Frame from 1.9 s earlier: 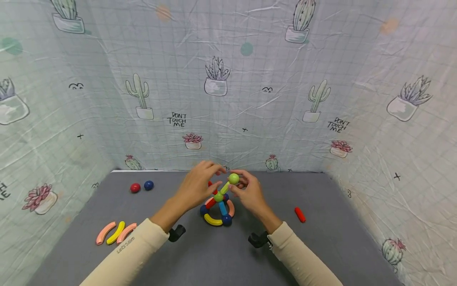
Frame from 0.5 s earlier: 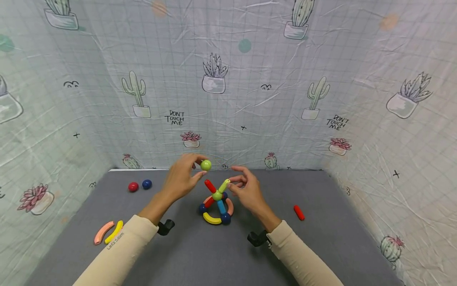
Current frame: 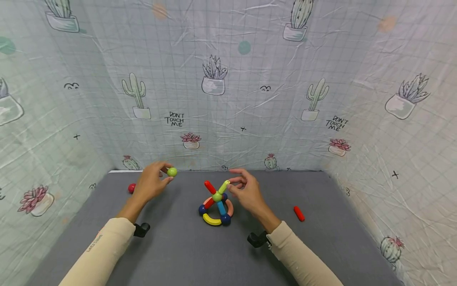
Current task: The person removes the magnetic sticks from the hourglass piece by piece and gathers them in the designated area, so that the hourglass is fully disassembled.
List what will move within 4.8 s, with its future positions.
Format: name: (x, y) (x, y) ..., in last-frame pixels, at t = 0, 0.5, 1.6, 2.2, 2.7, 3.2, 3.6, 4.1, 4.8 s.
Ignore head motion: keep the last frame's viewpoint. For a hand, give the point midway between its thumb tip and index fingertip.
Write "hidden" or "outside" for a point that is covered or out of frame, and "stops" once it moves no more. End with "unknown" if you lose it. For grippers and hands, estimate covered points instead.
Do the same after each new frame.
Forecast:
green ball: (172, 172) (165, 181) (163, 184) stops
lime green straight stick: (224, 187) (224, 187) (224, 187) (224, 187) (225, 185) (242, 184) (265, 188) (302, 200) (304, 207)
left hand: (171, 173) (163, 182) (202, 190) (218, 194) stops
right hand: (226, 179) (225, 181) (222, 185) (220, 188) (220, 186) (237, 185) (263, 189) (301, 203) (291, 198)

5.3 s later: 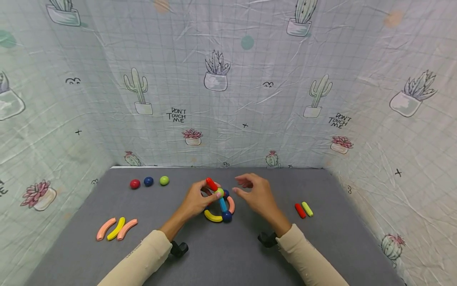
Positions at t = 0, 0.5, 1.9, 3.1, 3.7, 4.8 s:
red straight stick: (212, 184) (211, 183) (281, 185) hidden (310, 207) (310, 207)
right hand: (233, 186) (206, 184) (277, 186) (287, 190) (223, 197) (221, 198)

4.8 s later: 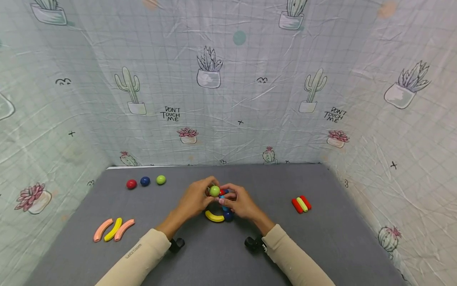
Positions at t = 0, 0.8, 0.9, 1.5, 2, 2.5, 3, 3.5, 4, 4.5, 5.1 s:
green ball: (214, 191) (184, 179) (180, 178) (171, 178) stops
light blue straight stick: (224, 203) (224, 203) (224, 203) (223, 203) (224, 202) (223, 203) (223, 204) (233, 198) (274, 199) (288, 205) (291, 207)
left hand: (217, 193) (185, 179) (180, 178) (170, 178) (183, 179) (204, 202) (207, 207) stops
right hand: (217, 196) (216, 196) (216, 196) (216, 196) (217, 197) (224, 198) (221, 208) (233, 204) (274, 204) (288, 209) (235, 196)

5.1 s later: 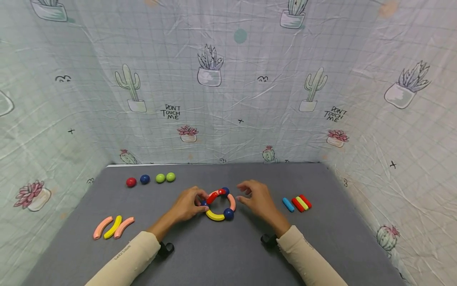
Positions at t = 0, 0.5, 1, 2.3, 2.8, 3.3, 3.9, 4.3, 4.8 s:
red straight stick: (222, 192) (220, 192) (228, 189) hidden (285, 203) stops
red straight stick: (212, 198) (212, 198) (212, 198) (212, 198) (212, 198) (213, 200) (238, 195) (268, 196) (276, 201)
right hand: (235, 194) (217, 194) (224, 192) (257, 194) (212, 198) (212, 201) (238, 196) (267, 199) (272, 202)

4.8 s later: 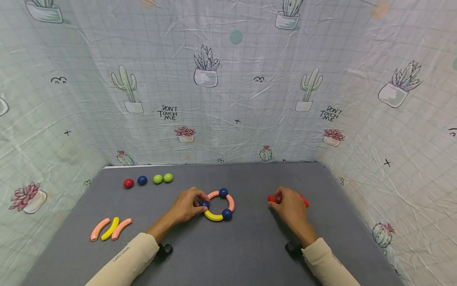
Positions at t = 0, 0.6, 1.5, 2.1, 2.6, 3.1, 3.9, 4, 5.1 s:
yellow curved stick: (213, 217) (211, 216) (210, 215) (213, 215) (211, 218) (202, 217) (152, 216) (146, 218) (134, 224)
dark blue ball: (226, 214) (225, 212) (224, 213) (224, 214) (222, 214) (219, 214) (215, 214) (212, 214) (200, 212)
pink curved stick: (231, 202) hidden hidden hidden hidden (227, 211) (224, 215) (222, 216) (213, 219)
dark blue ball: (224, 192) (224, 192) (227, 192) (227, 193) (228, 192) (230, 193) hidden hidden (226, 211)
pink curved stick: (213, 194) (213, 194) (216, 191) (216, 188) (218, 187) (222, 187) (226, 188) (230, 189) (229, 194)
dark blue ball: (205, 205) (204, 205) (204, 195) (205, 193) (206, 190) (210, 187) (214, 186) (219, 186) (224, 190)
left hand: (206, 206) (206, 206) (206, 198) (212, 204) (214, 219) (205, 219) (155, 219) (150, 220) (193, 213)
right hand: (269, 202) (213, 216) (211, 217) (220, 216) stops

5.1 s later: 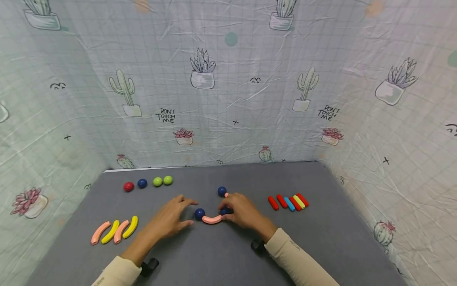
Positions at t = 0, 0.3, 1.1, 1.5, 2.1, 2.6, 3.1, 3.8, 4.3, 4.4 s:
dark blue ball: (199, 214) (199, 214) (174, 194) (168, 188) stops
pink curved stick: (212, 220) (212, 221) (208, 221) (205, 220) (203, 220) (205, 222) (195, 222) (143, 221) (138, 224) (137, 225)
dark blue ball: (225, 212) (224, 213) (223, 215) (219, 218) (217, 218) (214, 219) (214, 219) (209, 221) stops
pink curved stick: (227, 195) (228, 196) (228, 198) (226, 205) (225, 215) (223, 216) (222, 216) (219, 220) stops
dark blue ball: (222, 191) (223, 192) (223, 194) (225, 195) (225, 196) (225, 197) (228, 198) (227, 204) (227, 208) (227, 209)
left hand: (192, 215) (203, 218) (177, 195) (170, 189) (187, 199) (206, 225) (198, 222) (148, 222) (172, 215) (187, 215)

